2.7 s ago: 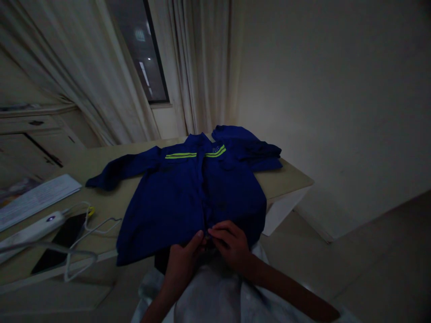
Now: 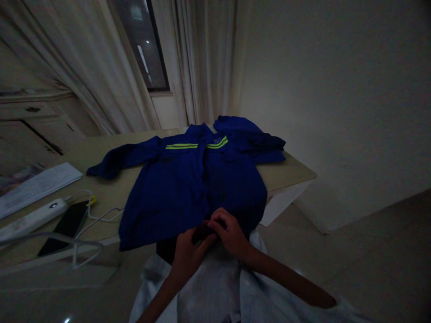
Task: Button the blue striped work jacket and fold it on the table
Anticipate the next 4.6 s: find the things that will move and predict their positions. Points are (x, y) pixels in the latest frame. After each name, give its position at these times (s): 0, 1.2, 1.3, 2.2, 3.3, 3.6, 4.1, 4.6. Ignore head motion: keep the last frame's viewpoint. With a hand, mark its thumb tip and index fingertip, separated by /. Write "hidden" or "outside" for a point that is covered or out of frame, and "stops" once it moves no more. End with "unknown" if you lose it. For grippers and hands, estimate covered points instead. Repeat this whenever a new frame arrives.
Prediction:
right hand: (209, 221)/(212, 226) (207, 235)/(207, 227) (207, 237)/(207, 226) (214, 228)/(210, 225) (213, 238)/(206, 235) (213, 235)/(206, 233) (208, 233)/(206, 230) (209, 226)/(210, 228)

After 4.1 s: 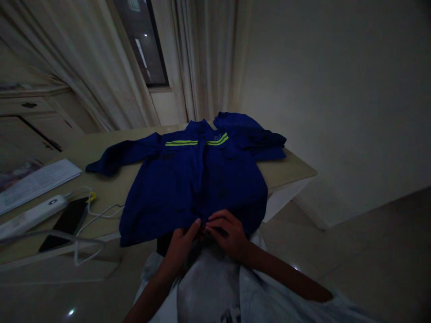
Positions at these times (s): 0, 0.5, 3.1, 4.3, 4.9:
blue striped work jacket: (200, 179) (200, 180) (196, 188) (195, 183) (195, 183)
right hand: (209, 229)/(207, 226) (209, 223)/(211, 224) (199, 161)/(204, 162) (217, 157)/(217, 152) (232, 159)/(231, 159)

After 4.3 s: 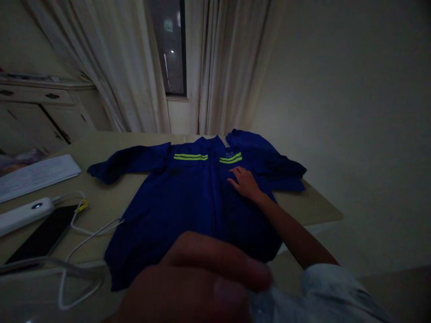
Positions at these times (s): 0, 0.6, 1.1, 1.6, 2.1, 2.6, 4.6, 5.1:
blue striped work jacket: (202, 205) (202, 205) (202, 205) (203, 209) (204, 210) (206, 207) (212, 199) (205, 193)
right hand: (229, 179)/(228, 173) (245, 185)/(244, 184) (264, 189)/(262, 186) (252, 196)/(259, 191) (262, 186)/(267, 186) (259, 177)/(262, 172) (325, 161)/(329, 161) (206, 194)/(200, 182)

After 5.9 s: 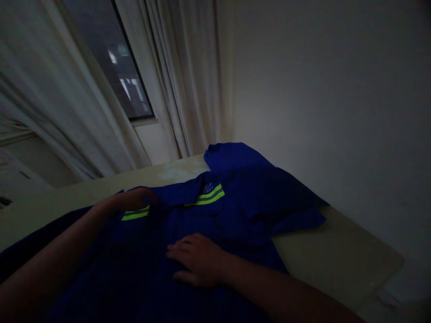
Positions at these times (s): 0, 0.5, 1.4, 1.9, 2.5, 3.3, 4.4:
blue striped work jacket: (175, 260) (184, 255) (180, 278) (164, 278) (177, 269) (169, 272) (182, 259)
left hand: (153, 202)/(158, 198) (189, 207)/(191, 196) (172, 205)/(177, 195) unknown
right hand: (172, 282)/(166, 257) (270, 175)/(279, 169) (216, 185)/(208, 175) (174, 223)/(169, 213) (191, 205)/(205, 195) (200, 207)/(201, 194) (194, 192)/(196, 167)

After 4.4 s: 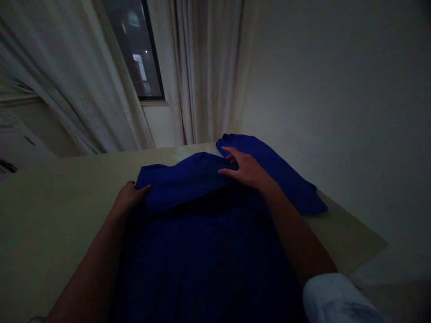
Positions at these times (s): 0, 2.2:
blue striped work jacket: (202, 229) (178, 280)
right hand: (220, 172)/(222, 150) outside/(298, 259)

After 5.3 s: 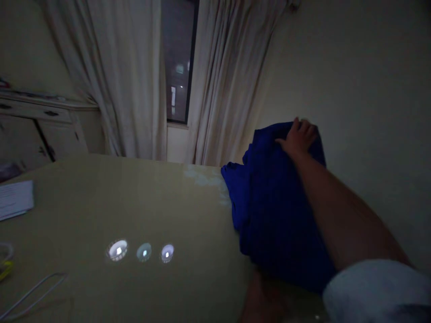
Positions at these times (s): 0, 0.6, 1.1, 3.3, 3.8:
blue striped work jacket: (286, 211) (279, 218) (250, 211) (210, 211) (208, 215)
left hand: (288, 294)/(275, 272) (248, 217)/(231, 212) (227, 195)/(225, 192) (195, 186)/(192, 178) unknown
right hand: (275, 134)/(298, 123) (284, 203)/(290, 199) (265, 215)/(268, 212) unknown

